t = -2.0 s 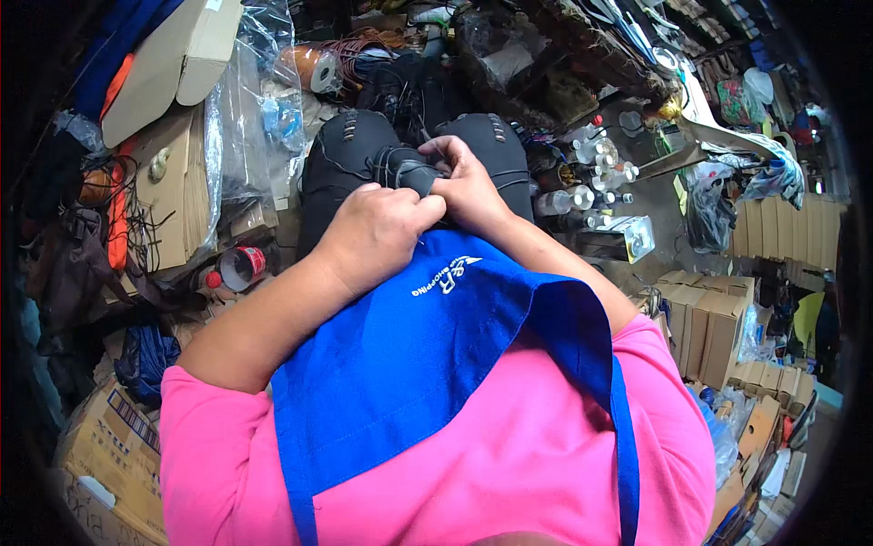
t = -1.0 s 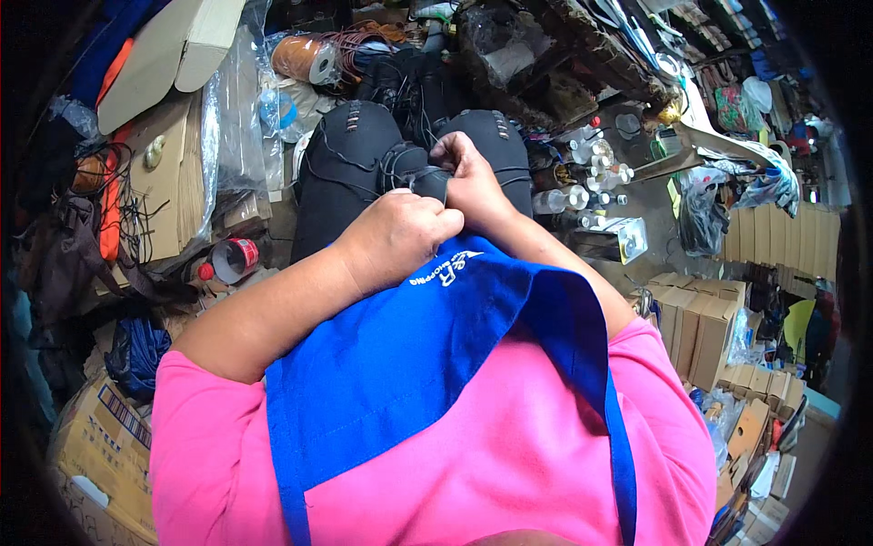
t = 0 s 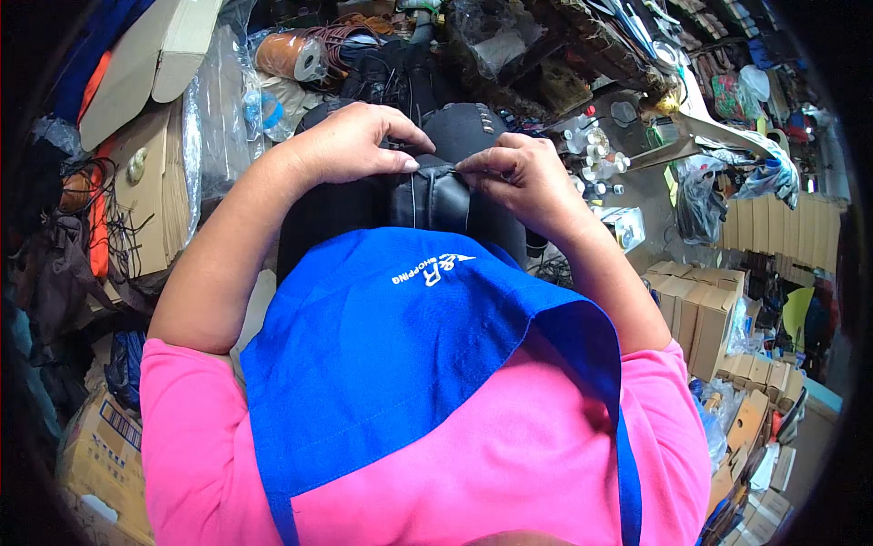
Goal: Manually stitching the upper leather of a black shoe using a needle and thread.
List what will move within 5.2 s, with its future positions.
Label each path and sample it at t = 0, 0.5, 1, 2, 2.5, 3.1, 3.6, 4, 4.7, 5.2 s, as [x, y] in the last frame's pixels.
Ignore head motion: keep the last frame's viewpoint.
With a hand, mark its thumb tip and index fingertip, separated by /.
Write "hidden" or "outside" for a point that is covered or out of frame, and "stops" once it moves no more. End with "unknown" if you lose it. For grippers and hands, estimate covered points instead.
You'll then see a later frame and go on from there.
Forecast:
black thread with needles: [447, 169] [443, 170] [441, 170] [434, 170] [429, 169] [435, 171] [434, 170] [428, 169] stops
left hand: [409, 169]/[425, 147] [413, 169]/[427, 148] [415, 173]/[434, 154] [394, 142]/[411, 128] [392, 169]/[405, 160] [398, 175]/[416, 168] [391, 177]/[419, 170] [381, 178]/[409, 166] [391, 180]/[410, 163] [404, 176]/[405, 162]
right hand: [477, 182]/[468, 166] [468, 183]/[457, 171] [462, 182]/[456, 172] [468, 188]/[454, 172] [469, 174]/[450, 168] [466, 180]/[451, 170] [464, 184]/[448, 170] [465, 182]/[447, 170] [454, 185]/[448, 170] [438, 185]/[450, 176]

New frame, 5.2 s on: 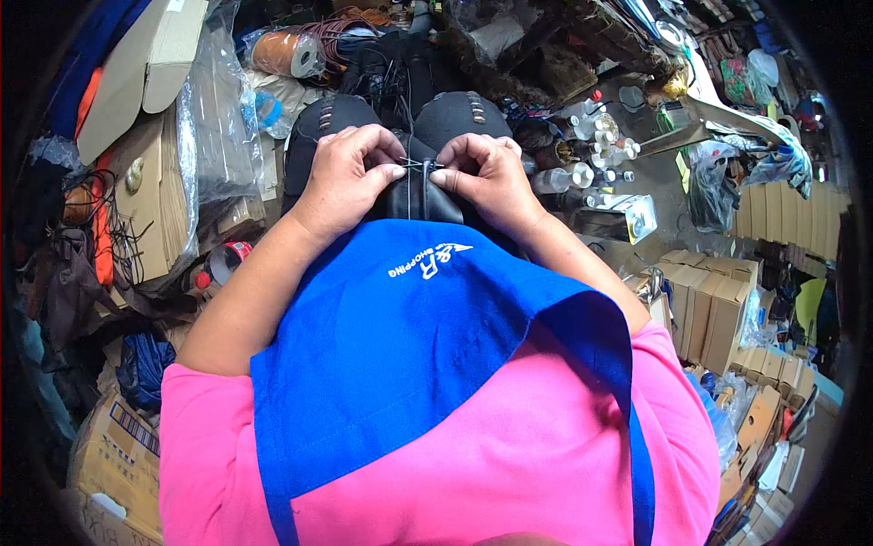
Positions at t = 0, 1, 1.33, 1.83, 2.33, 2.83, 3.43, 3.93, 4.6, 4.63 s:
black thread with needles: [421, 164] [420, 152] [413, 156] [401, 171] [415, 148] [409, 159] [415, 160] [439, 126] [423, 163] [424, 163]
left hand: [398, 171]/[397, 156] [373, 161]/[384, 159] [205, 178]/[210, 173] [232, 209]/[232, 217] unknown
right hand: [435, 178]/[446, 168] [450, 163]/[445, 158] [552, 157]/[553, 155] [526, 162]/[512, 157] [684, 233]/[688, 219] [532, 161]/[555, 181] [594, 150]/[582, 151] [452, 127]/[425, 74] [449, 191]/[449, 178] [449, 191]/[448, 178]

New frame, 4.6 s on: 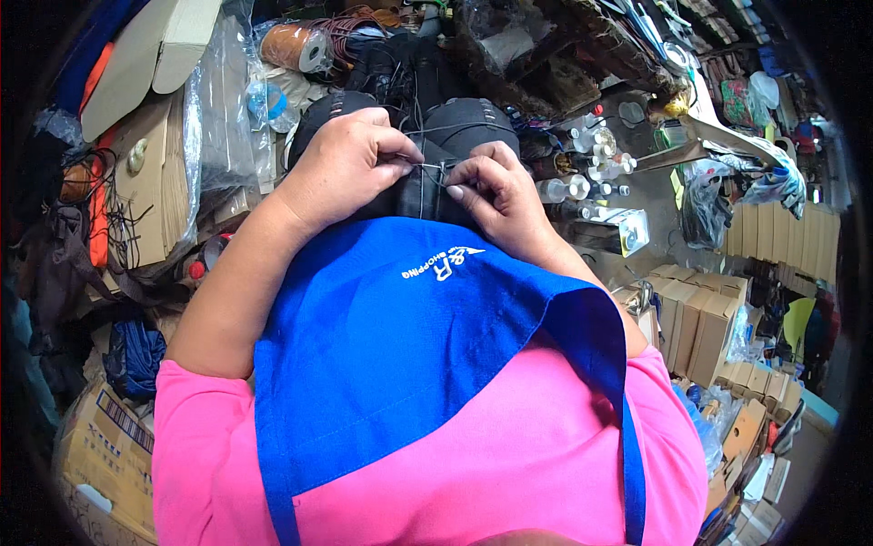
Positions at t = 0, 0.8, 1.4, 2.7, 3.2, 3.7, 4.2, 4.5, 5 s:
black leather shoe: [428, 186] [442, 191] [417, 160] [426, 185] [434, 185] [442, 182] [442, 185] [451, 186] [436, 182]
black thread with needles: [432, 165] [470, 162] [468, 132] [439, 128] [458, 130] [492, 155] [498, 175] [503, 187] [434, 144]
left hand: [397, 169]/[411, 157] [446, 160]/[446, 152] [475, 219]/[466, 214] [411, 172]/[409, 158] [408, 182]/[423, 127] [376, 172]/[384, 128] [405, 174]/[413, 160] [414, 171]/[423, 152] [382, 163]/[389, 141]
right hand: [455, 195]/[455, 182] [493, 183]/[499, 167] [456, 185]/[464, 171] [463, 189]/[469, 179] [474, 203]/[477, 191] [607, 244]/[609, 239] [735, 164]/[713, 162] [814, 314]/[815, 309] [473, 213]/[475, 202]

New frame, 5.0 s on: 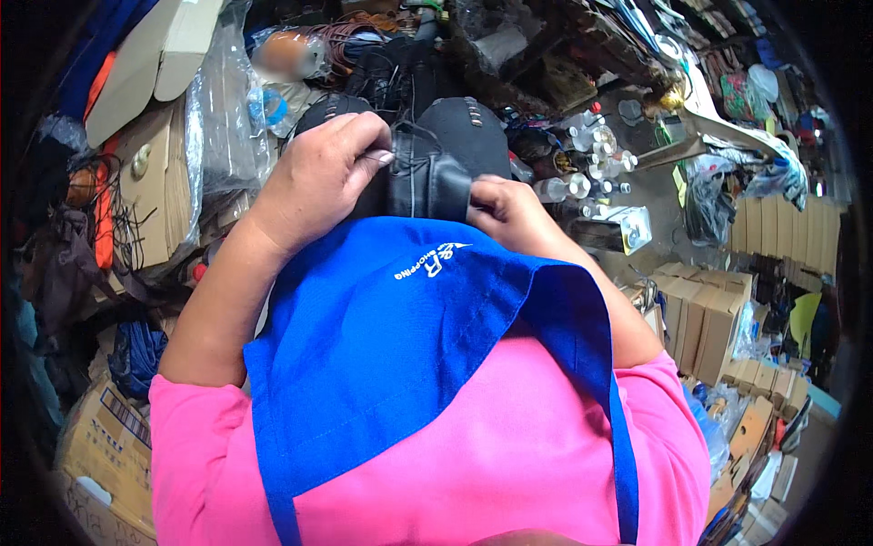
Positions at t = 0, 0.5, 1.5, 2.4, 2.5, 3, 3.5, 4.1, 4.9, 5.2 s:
black leather shoe: [428, 180] [448, 184] [434, 178] [436, 184] [435, 184] [428, 183] [422, 185] [426, 176] [432, 174] [437, 179]
black thread with needles: [426, 143] [513, 182] [424, 166] [425, 167] [424, 167] [415, 164] [419, 147] [450, 150] [481, 189] [497, 170]
left hand: [375, 163]/[380, 142] [399, 178]/[408, 146] [350, 115]/[379, 101] [396, 160]/[412, 155] [398, 162]/[412, 155] [401, 148]/[413, 150] [413, 155]/[422, 140] [425, 184]/[428, 129] [426, 215]/[422, 134] [425, 216]/[428, 135]
right hand: [467, 211]/[469, 200] [626, 190]/[640, 214] [582, 197]/[590, 189] [476, 204]/[480, 194] [474, 204]/[479, 190] [468, 204]/[469, 175] [453, 197]/[453, 172] [450, 180]/[452, 165] [519, 211]/[512, 200] [651, 173]/[634, 167]

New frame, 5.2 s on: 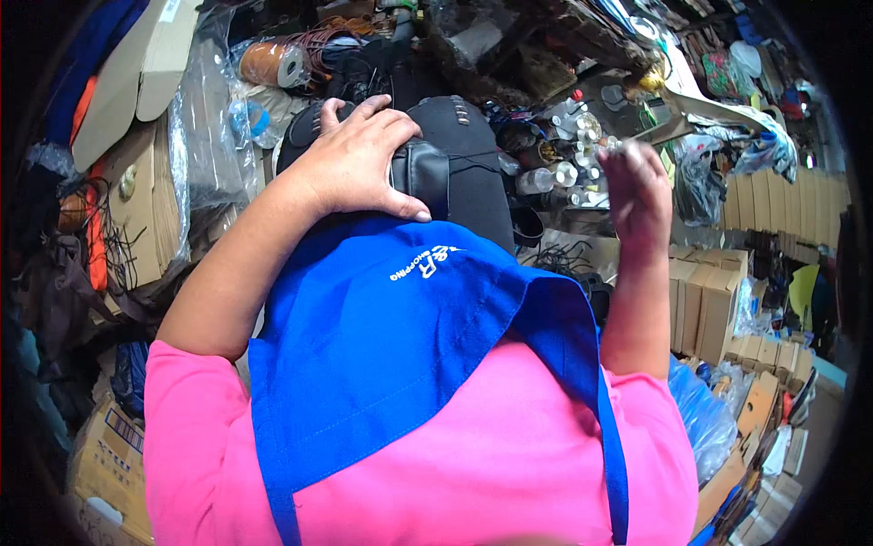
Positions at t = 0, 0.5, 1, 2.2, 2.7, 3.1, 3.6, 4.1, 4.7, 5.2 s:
black leather shoe: [419, 177] [410, 176] [416, 178] [421, 177] [405, 179] [405, 179] [427, 186] [366, 138] stops
black thread with needles: [477, 164] [476, 169] [455, 174] [454, 165] [480, 142] [457, 170] [471, 188] [425, 166] [341, 137] outside
left hand: [410, 215]/[407, 135] [402, 213]/[395, 131] [413, 214]/[410, 137] [427, 187]/[439, 151] [413, 77]/[421, 77] unknown
right hand: [633, 154]/[616, 150] [677, 273]/[684, 260] [465, 206]/[464, 177] [470, 158]/[464, 152] [484, 162]/[471, 144] [515, 169]/[506, 150] [502, 193]/[498, 180] [481, 176]/[501, 195] [473, 161]/[484, 178] outside

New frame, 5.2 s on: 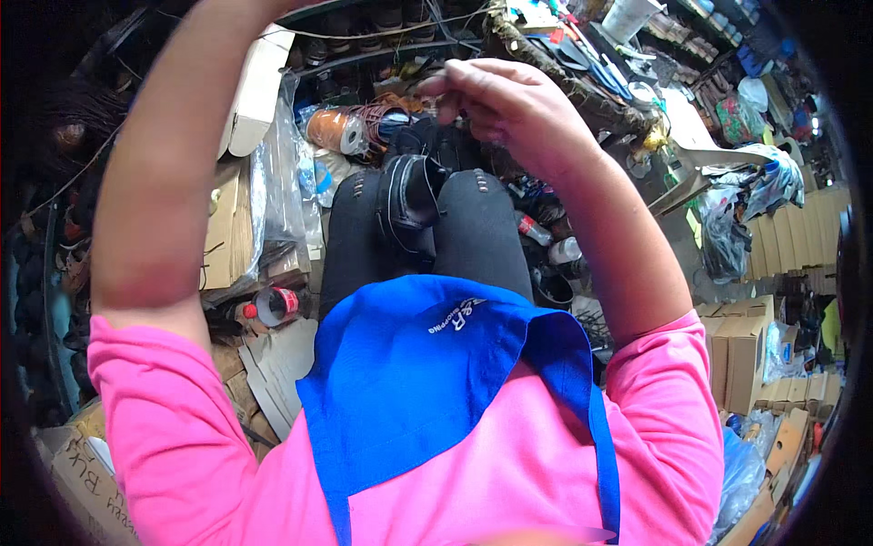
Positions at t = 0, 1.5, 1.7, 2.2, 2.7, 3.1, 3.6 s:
black thread with needles: [434, 75] [336, 113] [335, 114] [417, 91] [550, 76] [612, 135] [592, 184]
left hand: outside [111, 70]/[93, 91] [121, 63]/[95, 92] unknown
right hand: [454, 70]/[427, 89] [505, 182]/[507, 203] [502, 191]/[507, 212] [548, 188]/[548, 189] [604, 60]/[581, 51] [754, 130]/[748, 140] [727, 175]/[721, 178]

